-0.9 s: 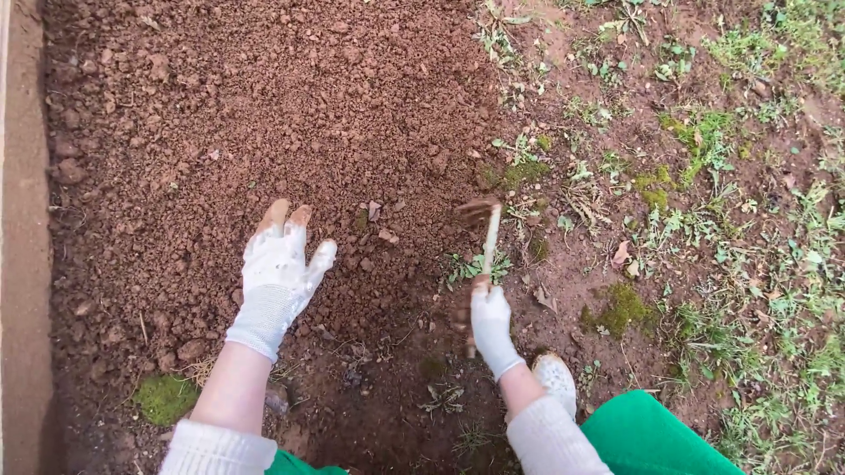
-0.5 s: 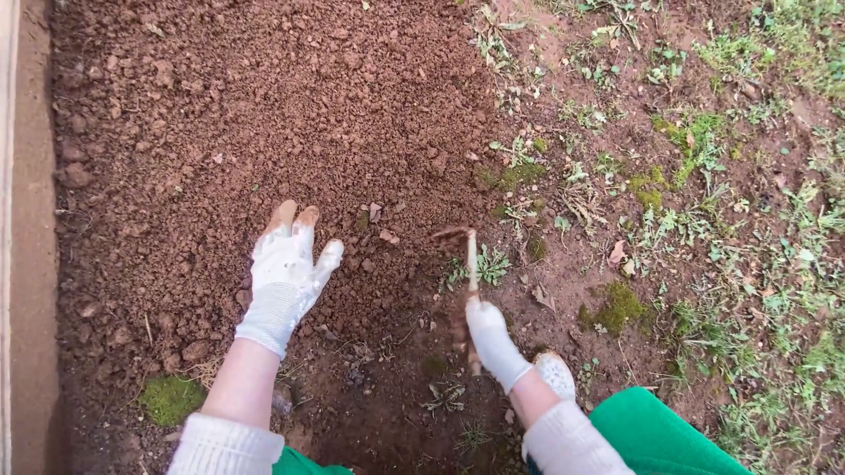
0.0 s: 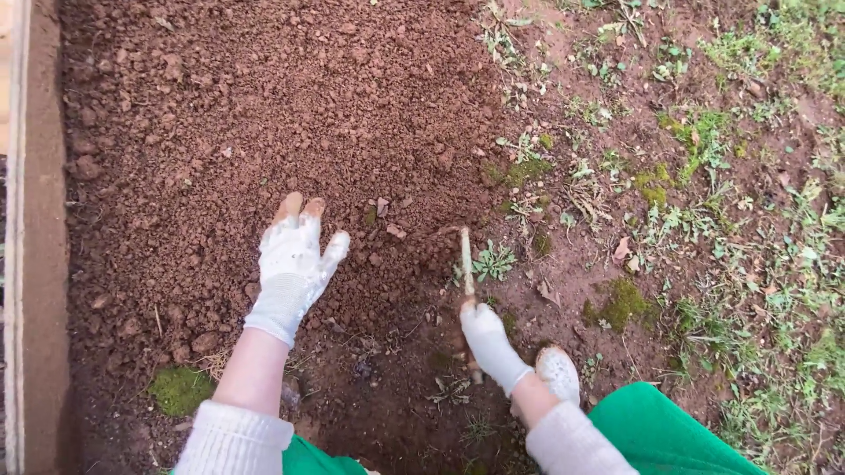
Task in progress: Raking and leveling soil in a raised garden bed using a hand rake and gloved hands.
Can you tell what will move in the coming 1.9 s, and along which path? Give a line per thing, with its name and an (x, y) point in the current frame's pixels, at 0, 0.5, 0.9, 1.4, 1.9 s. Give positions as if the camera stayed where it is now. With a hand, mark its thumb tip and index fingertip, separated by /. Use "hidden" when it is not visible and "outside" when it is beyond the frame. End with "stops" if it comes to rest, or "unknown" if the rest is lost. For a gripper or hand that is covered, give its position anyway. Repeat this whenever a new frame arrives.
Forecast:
small hand rake with wooden handle: (469, 286) (435, 322) (422, 328) (398, 335) (370, 351)
left hand: (343, 232)/(317, 205) (334, 233)/(309, 202) (321, 237)/(294, 210) (269, 247)/(237, 219) (251, 253)/(216, 222)
right hand: (458, 303)/(464, 321) (443, 328)/(434, 352) (426, 341)/(429, 340) (396, 340)/(396, 359) (375, 350)/(371, 380)

